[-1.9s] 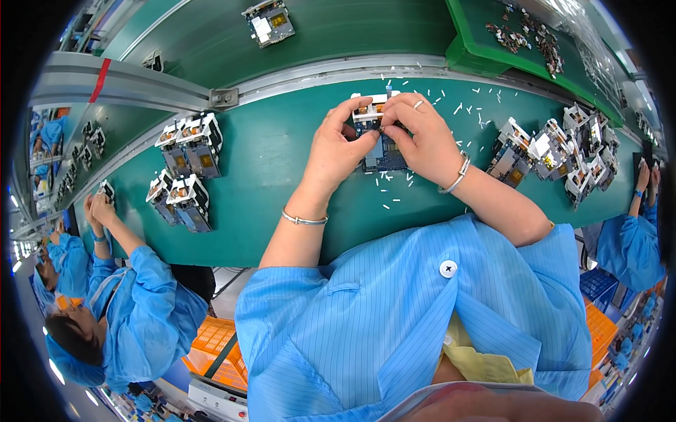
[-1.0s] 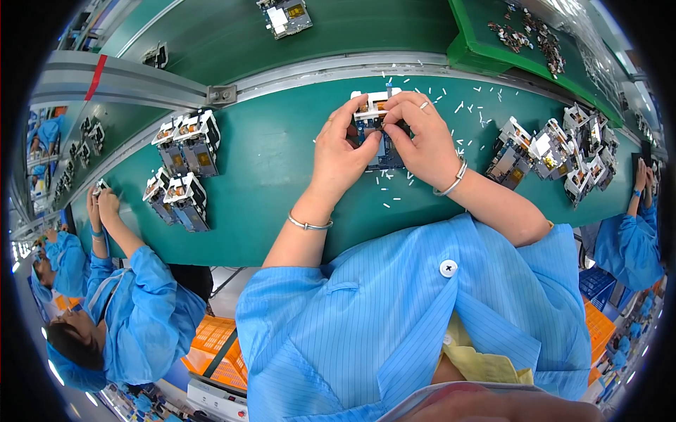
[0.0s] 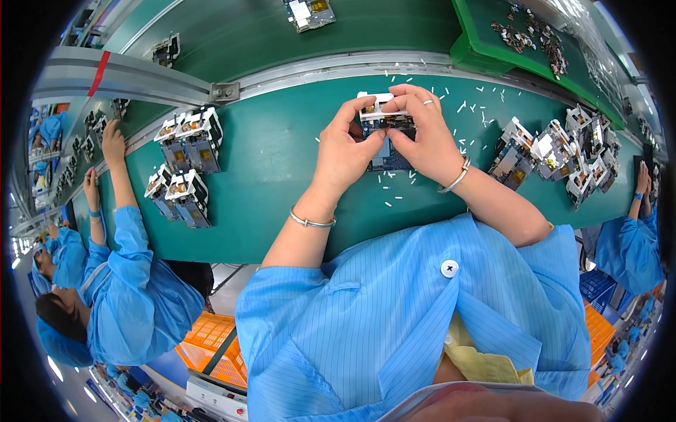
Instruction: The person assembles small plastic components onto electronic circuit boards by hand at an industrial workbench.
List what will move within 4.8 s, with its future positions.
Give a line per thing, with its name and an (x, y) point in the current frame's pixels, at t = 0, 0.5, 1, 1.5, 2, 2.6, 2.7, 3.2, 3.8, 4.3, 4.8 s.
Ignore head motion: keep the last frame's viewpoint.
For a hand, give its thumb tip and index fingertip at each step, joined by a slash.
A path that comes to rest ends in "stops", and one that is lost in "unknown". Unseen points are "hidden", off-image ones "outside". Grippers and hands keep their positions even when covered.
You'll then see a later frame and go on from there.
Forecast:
circuit board assembly with white plastic frame: (386, 131) (387, 129) (383, 131) (384, 131) (382, 131) (385, 131) (385, 130) (371, 92) outside stops
circuit board assembly with white plastic frame: (309, 11) (309, 11) (309, 11) (309, 11) (309, 11) (309, 11) (309, 11) (309, 11) outside (386, 73) (361, 103)
small flex cable component: hidden hidden hidden hidden hidden hidden hidden hidden hidden (473, 25) (391, 141)
left hand: (381, 134)/(372, 103) (380, 133)/(370, 101) (382, 132)/(371, 97) (383, 138)/(370, 94) (383, 136)/(370, 93) (382, 131)/(370, 99) (381, 130)/(371, 99) (352, 105)/(337, 73) outside (395, 106)/(374, 61) (380, 147)/(376, 145)
right hand: (393, 132)/(389, 111) (398, 135)/(397, 116) (397, 128)/(401, 118) (404, 131)/(407, 123) (398, 128)/(402, 121) (400, 128)/(401, 108) (397, 129)/(399, 105) (423, 109)/(425, 77) (506, 33)/(508, 32) (485, 28)/(488, 28) (402, 142)/(398, 140)

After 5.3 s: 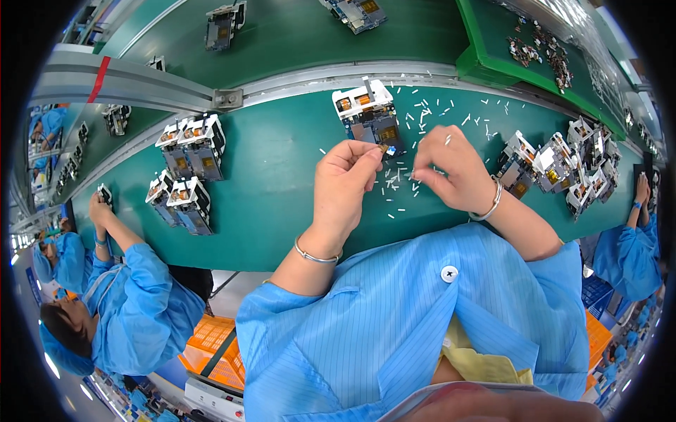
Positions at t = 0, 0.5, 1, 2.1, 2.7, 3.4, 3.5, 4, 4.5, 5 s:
left hand: (376, 150)/(378, 149) (364, 154)/(352, 140) (362, 133)/(348, 93) (364, 128)/(350, 100) (364, 126)/(349, 98) (362, 127)/(345, 95) (363, 128)/(346, 97) (363, 126)/(348, 99) (360, 120)/(344, 95) (356, 120)/(341, 96)
right hand: (423, 167)/(432, 161) (406, 148)/(407, 140) (380, 119)/(381, 116) (382, 120)/(377, 101) (379, 121)/(370, 102) (381, 118)/(379, 113) (380, 118)/(379, 113) (381, 117)/(375, 101) (375, 115)/(368, 96) (463, 100)/(459, 83)

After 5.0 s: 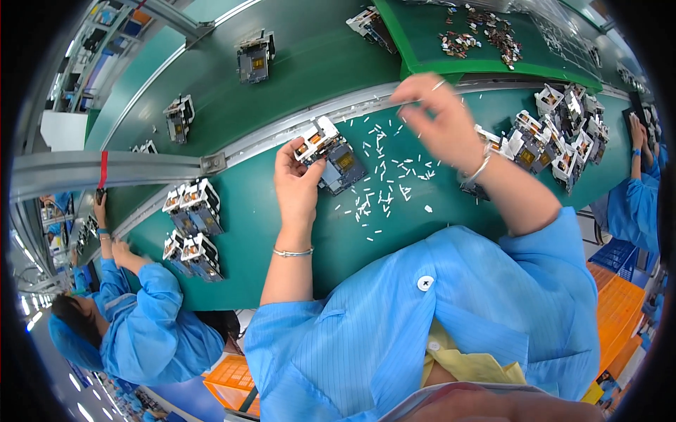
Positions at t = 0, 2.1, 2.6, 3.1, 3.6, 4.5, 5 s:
circuit board assembly with white plastic frame: (328, 156) (365, 41) stops
circuit board assembly with white plastic frame: (255, 58) (255, 58) (255, 58) (306, 31) (334, 146) (338, 174) (338, 172)
small flex cable component: hidden (365, 156) (359, 146) (378, 136) (368, 154) hidden hidden
left hand: (321, 159)/(304, 140) (355, 158)/(358, 161) (344, 143)/(350, 147) (319, 40)/(274, 25) (349, 169)/(300, 132) (337, 185)/(318, 146) (345, 182)/(322, 149)
right hand: (405, 115)/(396, 101) (374, 157)/(372, 145) (376, 152)/(376, 141) (383, 131)/(379, 127) (375, 151)/(372, 149) (354, 170)/(352, 165) (354, 166)/(350, 161)

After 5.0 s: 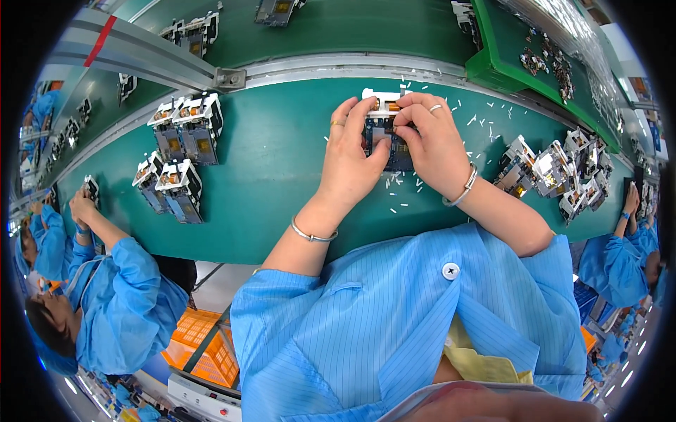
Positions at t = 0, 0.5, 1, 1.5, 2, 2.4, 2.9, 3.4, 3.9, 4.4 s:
circuit board assembly with white plastic frame: (386, 131) (388, 133) (396, 132) (410, 32) (461, 6) stops
circuit board assembly with white plastic frame: (277, 11) (277, 11) (277, 11) (277, 11) (277, 11) (277, 11) (277, 11) (277, 11) outside (393, 115)
small flex cable component: hidden hidden hidden hidden hidden (431, 150) (423, 165) (420, 144) (433, 137) (412, 131)
left hand: (384, 144)/(372, 101) (382, 134)/(373, 100) (379, 132)/(372, 99) (379, 35)/(353, 13) (435, 38)/(427, 31) (417, 137)/(424, 146) (419, 164)/(415, 163) (412, 128)/(418, 140) (371, 12)/outside (399, 151)/(347, 91)
right hand: (402, 130)/(403, 123) (399, 131)/(401, 122) (397, 129)/(394, 107) (509, 54)/(509, 47) (529, 41)/(529, 36) (443, 159)/(447, 150) (429, 169)/(437, 158) (428, 150)/(430, 143) (436, 144)/(439, 140) (419, 137)/(419, 130)

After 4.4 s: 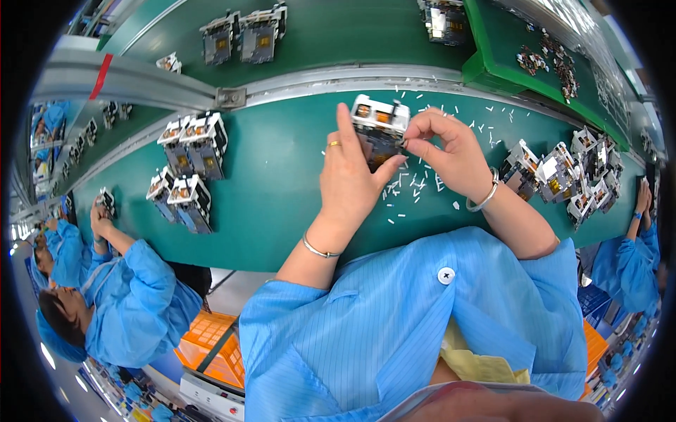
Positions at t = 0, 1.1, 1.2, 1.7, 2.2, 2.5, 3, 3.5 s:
circuit board assembly with white plastic frame: (379, 131) (390, 155) (390, 156) (390, 156) (391, 156) (389, 151) (399, 23) (421, 18)
left hand: (395, 162)/(339, 108) (384, 162)/(380, 134) (384, 160)/(380, 134) (385, 162)/(384, 137) (382, 157)/(380, 135) (383, 155)/(382, 135) (383, 20)/(384, 0) (435, 87)/(439, 77)
right hand: (412, 149)/(411, 142) (401, 159)/(403, 151) (401, 158)/(401, 152) (401, 160)/(401, 152) (401, 158)/(402, 135) (402, 152)/(401, 130) (526, 32)/(526, 26) (528, 33)/(526, 31)

